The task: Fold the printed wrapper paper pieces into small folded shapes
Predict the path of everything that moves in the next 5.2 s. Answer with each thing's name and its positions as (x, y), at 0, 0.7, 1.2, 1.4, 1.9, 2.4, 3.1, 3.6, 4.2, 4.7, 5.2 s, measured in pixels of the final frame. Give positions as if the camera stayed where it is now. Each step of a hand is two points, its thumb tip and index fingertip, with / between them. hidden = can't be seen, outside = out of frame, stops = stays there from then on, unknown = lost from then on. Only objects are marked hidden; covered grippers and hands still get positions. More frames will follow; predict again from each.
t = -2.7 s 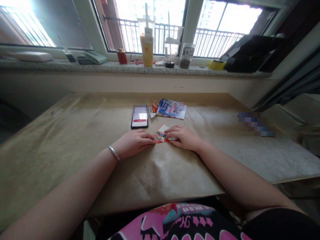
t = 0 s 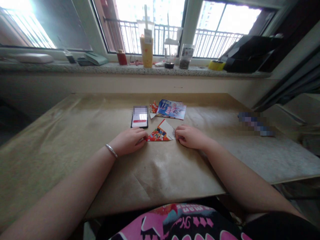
colorful printed square wrapper paper: (163, 133) (161, 140) (160, 143) (162, 144) (163, 143) (163, 140) (161, 138) (162, 138) (167, 133) stops
left hand: (145, 140)/(147, 140) (149, 143)/(153, 143) (150, 145)/(155, 138) (150, 145)/(156, 137) (153, 145)/(158, 141) (156, 146)/(157, 142) (157, 142)/(155, 143) (154, 140)/(154, 138) (157, 146)/(158, 144) (156, 146)/(157, 143) (155, 142)/(152, 142)
right hand: (181, 139)/(178, 141) (180, 143)/(171, 139) (175, 133)/(175, 131) (174, 132)/(174, 129) (167, 143)/(166, 133) (166, 155)/(163, 139) (165, 147)/(163, 144) (168, 139)/(169, 140) (178, 131)/(181, 132) (178, 131)/(176, 117) (176, 137)/(167, 134)

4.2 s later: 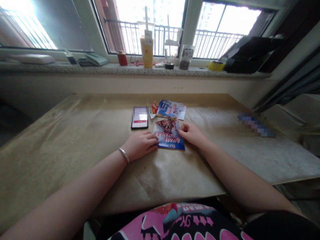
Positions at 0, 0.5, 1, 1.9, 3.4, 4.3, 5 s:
colorful printed square wrapper paper: (168, 134) (169, 135) (168, 135) (163, 133) (160, 131) (163, 131) (163, 131)
left hand: (158, 146)/(159, 144) (157, 146)/(158, 144) (156, 142)/(153, 142) (146, 137)/(146, 138) (157, 141)/(161, 138) (144, 140)/(149, 142) (136, 139)/(143, 143)
right hand: (178, 132)/(182, 133) (179, 132)/(177, 118) (176, 138)/(167, 135) (175, 140)/(171, 139) (168, 138)/(162, 137) (181, 135)/(176, 139) (189, 135)/(185, 138)

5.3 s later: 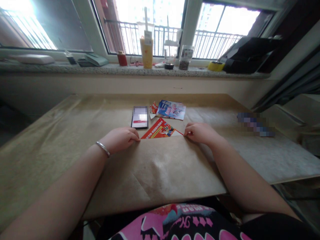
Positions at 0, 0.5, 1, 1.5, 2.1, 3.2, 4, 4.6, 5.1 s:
left hand: (133, 139)/(140, 143) (136, 137)/(140, 140) (143, 138)/(146, 134) (143, 133)/(145, 135) (142, 135)/(145, 136) (151, 148)/(158, 140) (157, 156)/(163, 143) (154, 143)/(154, 144) (149, 139)/(150, 139)
right hand: (189, 134)/(185, 137) (188, 132)/(185, 133) (178, 132)/(176, 132) (177, 137)/(177, 139) (175, 138)/(173, 140) (171, 140)/(169, 142) (170, 141)/(166, 143) (171, 145)/(167, 148) (169, 141)/(167, 140)

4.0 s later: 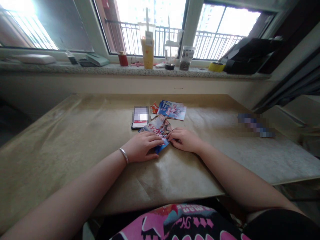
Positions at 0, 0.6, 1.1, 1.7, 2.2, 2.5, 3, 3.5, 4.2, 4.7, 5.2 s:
left hand: (159, 156)/(165, 143) (156, 144)/(157, 145) (151, 140)/(153, 140) (151, 138)/(152, 138) (156, 141)/(156, 140) (156, 142)/(157, 142) (156, 143)/(156, 142) (157, 145)/(160, 139) (159, 145)/(160, 141) (160, 146)/(163, 137) (163, 150)/(166, 138)
right hand: (172, 141)/(169, 144) (173, 146)/(169, 149) (171, 142)/(169, 141) (168, 143)/(164, 142) (170, 140)/(165, 141) (170, 140)/(166, 139) (170, 139)/(164, 137) (169, 139)/(164, 137) (172, 139)/(171, 139) stops

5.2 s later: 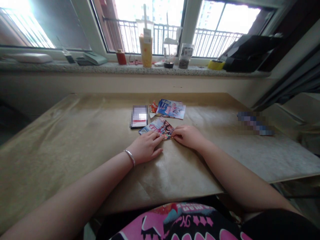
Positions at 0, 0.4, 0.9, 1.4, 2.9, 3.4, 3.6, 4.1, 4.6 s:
right hand: (174, 137)/(171, 138) (173, 137)/(171, 139) (170, 140)/(167, 141) (171, 141)/(167, 141) (183, 137)/(181, 139) (187, 136)/(185, 139) (188, 136)/(184, 139) (179, 134)/(179, 135) (170, 138)/(171, 137)

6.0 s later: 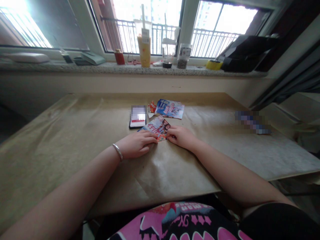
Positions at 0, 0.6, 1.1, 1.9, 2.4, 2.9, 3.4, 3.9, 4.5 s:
colorful printed square wrapper paper: (158, 129) (158, 130) (158, 130) (159, 128) (158, 129) (159, 129) (160, 130) (166, 135) (167, 140)
left hand: (149, 146)/(159, 144) (144, 146)/(156, 145) (141, 145)/(152, 147) (145, 145)/(153, 144) (150, 145)/(154, 146) (143, 145)/(149, 148) (149, 144)/(155, 140) (152, 143)/(160, 143) (151, 143)/(160, 146)
right hand: (168, 137)/(168, 139) (168, 137)/(168, 139) (169, 137)/(169, 139) (166, 140)/(160, 142) (169, 140)/(161, 142) (176, 136)/(171, 141) (181, 131)/(177, 135) (176, 128)/(171, 123) (174, 131)/(172, 128)

